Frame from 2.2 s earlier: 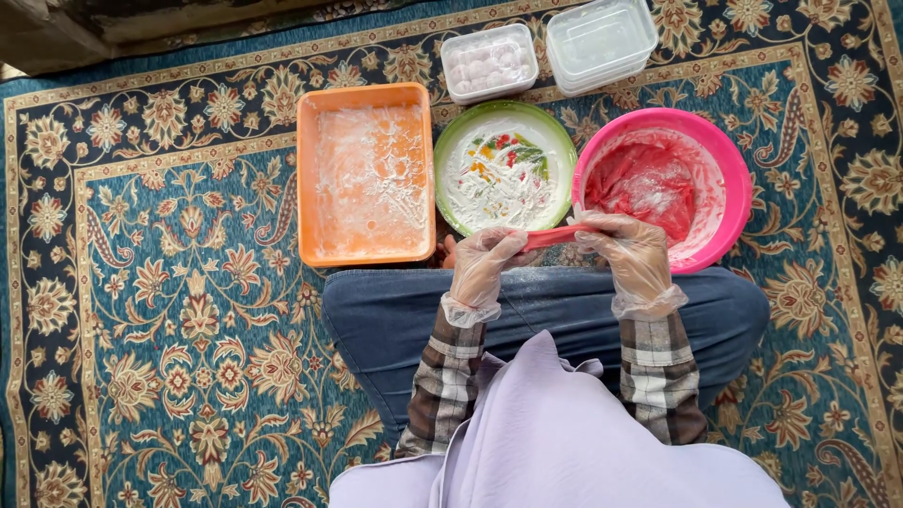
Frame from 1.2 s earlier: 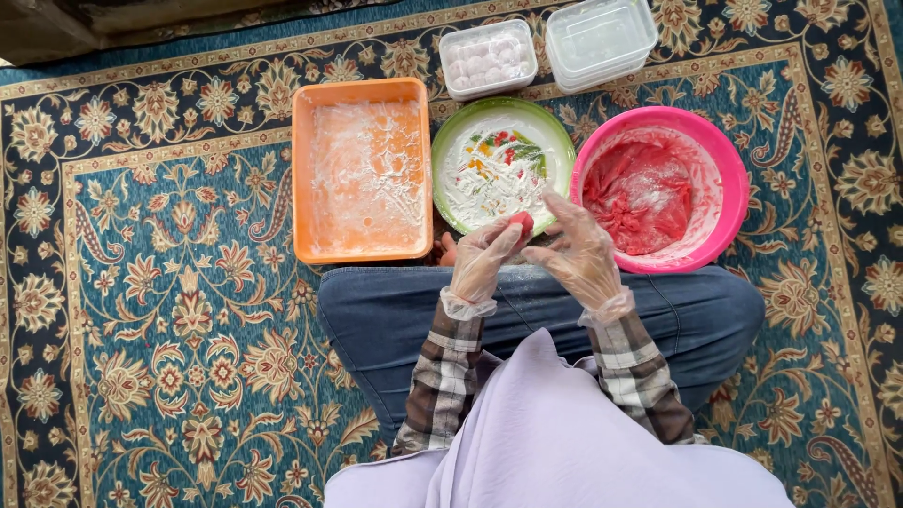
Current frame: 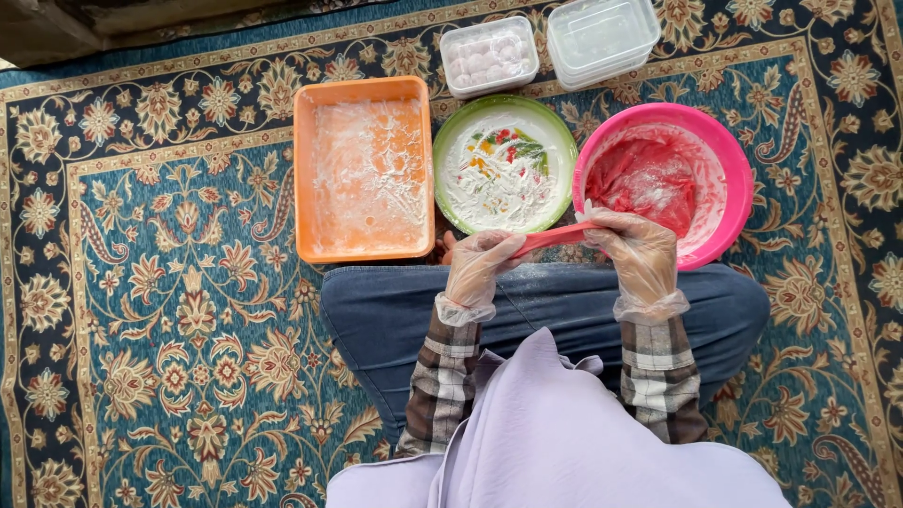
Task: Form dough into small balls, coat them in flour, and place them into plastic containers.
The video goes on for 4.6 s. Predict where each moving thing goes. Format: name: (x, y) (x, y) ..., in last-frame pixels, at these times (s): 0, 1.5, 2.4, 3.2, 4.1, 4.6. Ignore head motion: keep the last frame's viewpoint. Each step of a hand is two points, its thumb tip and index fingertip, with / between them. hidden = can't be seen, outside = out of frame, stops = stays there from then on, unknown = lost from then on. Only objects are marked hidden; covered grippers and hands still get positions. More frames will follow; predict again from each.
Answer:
small red dough ball: (553, 237) (522, 223) (515, 226) (518, 229) (519, 227) (560, 216)
left hand: (521, 236)/(517, 236) (542, 237)/(526, 212) (539, 236)/(522, 212) (539, 241)/(523, 217) (529, 228)/(527, 215) (489, 223)/(545, 217)
right hand: (582, 232)/(590, 216) (529, 234)/(532, 203) (522, 242)/(524, 211) (525, 254)/(536, 208) (524, 228)/(518, 201) (571, 209)/(570, 193)

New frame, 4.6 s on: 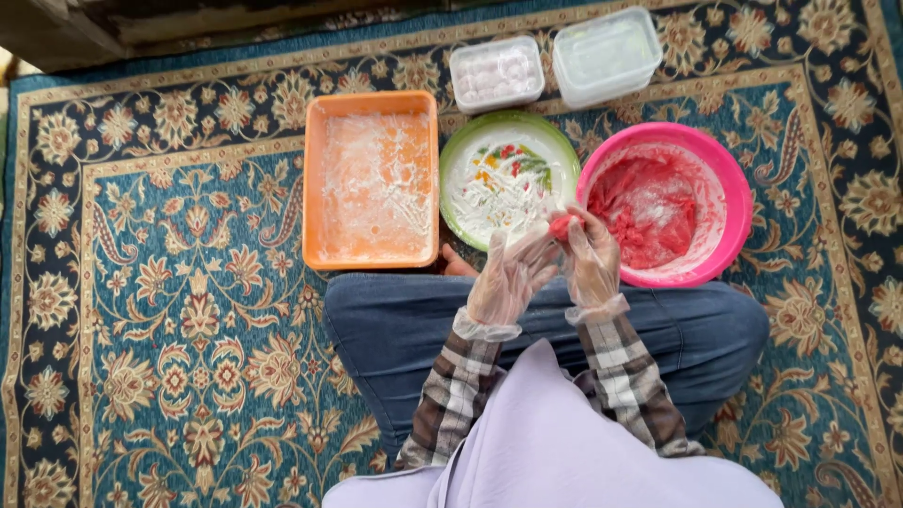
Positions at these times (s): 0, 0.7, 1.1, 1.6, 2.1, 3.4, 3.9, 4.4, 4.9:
small red dough ball: (562, 227) hidden hidden hidden hidden (518, 284) (514, 285) stops
left hand: (493, 231)/(547, 227) (481, 216)/(541, 202) (499, 237)/(540, 202) (490, 259)/(536, 212) (472, 285)/(501, 204) (468, 280)/(482, 191) (483, 312)/(495, 219) (468, 311)/(476, 219) (438, 245)/(503, 207)
right hand: (572, 220)/(571, 205) (500, 303)/(499, 257) (516, 248)/(531, 185) (508, 282)/(516, 197) (498, 337)/(507, 251) (499, 324)/(519, 238) (501, 280)/(515, 205) (481, 355)/(479, 248) (489, 342)/(504, 255)

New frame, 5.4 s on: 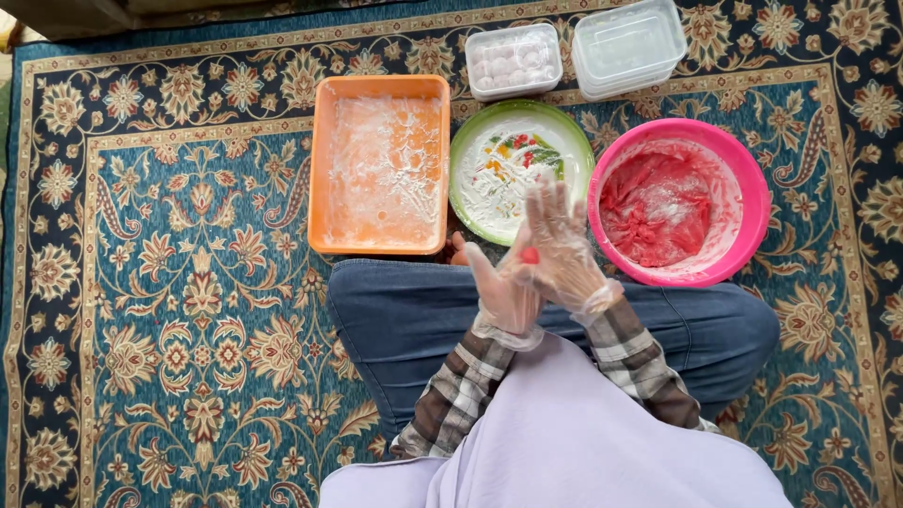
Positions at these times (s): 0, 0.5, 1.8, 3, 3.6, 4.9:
small red dough ball: (529, 257) (514, 270) hidden (506, 277) (542, 214) (531, 195)
left hand: (460, 258)/(537, 198) (459, 225)/(528, 199) (460, 238)/(504, 191) (454, 228)/(508, 200) (375, 230)/(414, 199) (486, 216)/(473, 204)
right hand: (515, 273)/(529, 187) (563, 329)/(573, 220) (502, 289)/(510, 207) (507, 369)/(509, 284) (548, 210)/(553, 199) (573, 228)/(568, 222)

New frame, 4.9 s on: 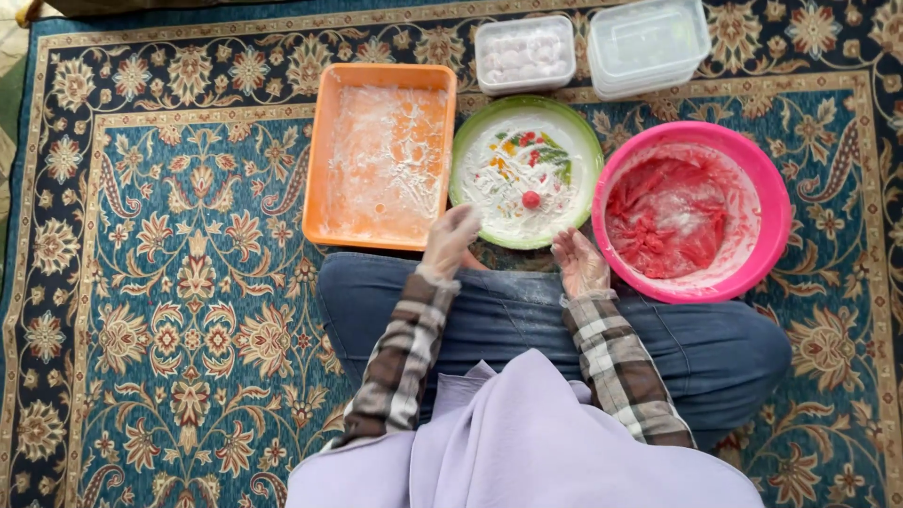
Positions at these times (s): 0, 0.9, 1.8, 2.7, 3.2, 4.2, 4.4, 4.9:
small red dough ball: (531, 199) (540, 176) hidden (539, 218) hidden hidden hidden hidden
left hand: (481, 218)/(471, 205) (540, 181)/(535, 174) (544, 220)/(534, 215) (493, 217)/(478, 196) (481, 217)/(465, 193) stops
right hand: (574, 237)/(570, 229) (577, 233)/(572, 226) (576, 232)/(571, 225) (556, 217)/(560, 201) (540, 201)/(552, 183) (511, 209)/(521, 195) (519, 210)/(526, 201) (509, 204)/(523, 199)

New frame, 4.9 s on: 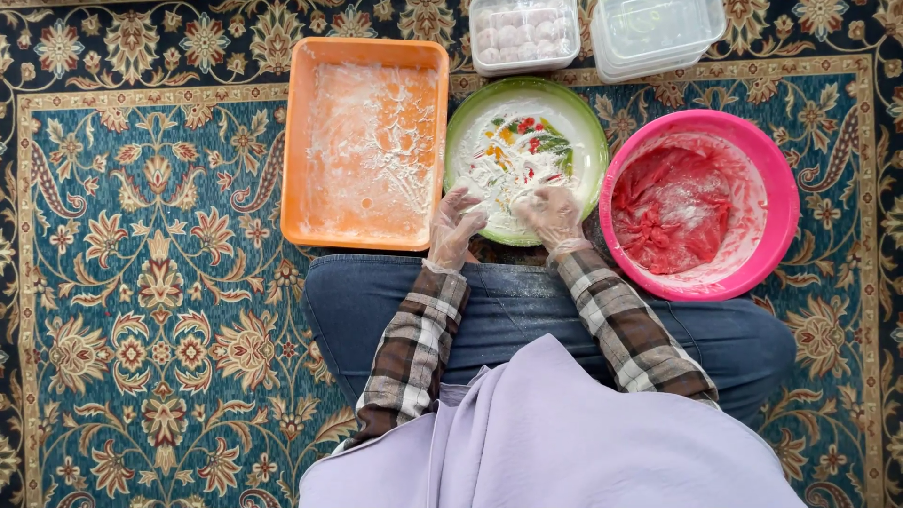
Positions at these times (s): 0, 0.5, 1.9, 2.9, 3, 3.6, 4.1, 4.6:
small red dough ball: hidden hidden hidden hidden hidden (425, 118) (424, 105) (428, 82)
left hand: (482, 215)/(465, 189) (483, 214)/(465, 188) (489, 219)/(470, 195) (535, 218)/(526, 215) (538, 224)/(529, 213) (425, 115)/(420, 107) (434, 90)/(423, 96) (434, 60)/(433, 70)
right hand: (513, 204)/(528, 198) (520, 225)/(515, 210) (534, 225)/(543, 228) (571, 215)/(573, 201) (571, 216)/(574, 201) (564, 210)/(566, 198) (562, 197)/(561, 185) (558, 194)/(556, 182)

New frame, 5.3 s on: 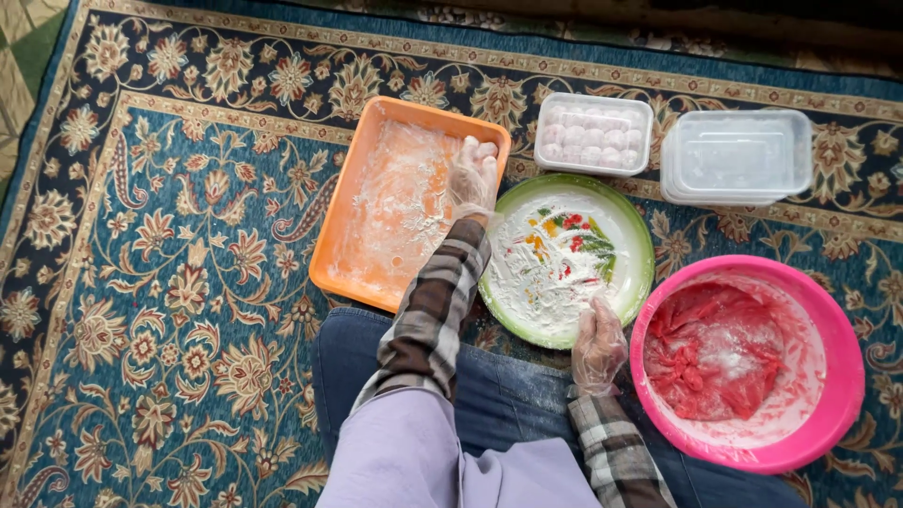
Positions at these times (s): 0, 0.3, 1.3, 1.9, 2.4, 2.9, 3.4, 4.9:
left hand: (491, 155)/(485, 146) (529, 250)/(531, 261) (502, 337)/(573, 321) (480, 292)/(528, 285) (509, 276)/(552, 275) (503, 275)/(544, 274) (512, 278)/(549, 276) (647, 328)/(632, 335)
right hand: (589, 311)/(593, 300) (582, 320)/(580, 311) (577, 346)/(577, 327) (684, 376)/(710, 357) (691, 363)/(679, 350) (669, 372)/(689, 345) (654, 369)/(673, 343) (665, 358)/(665, 351)

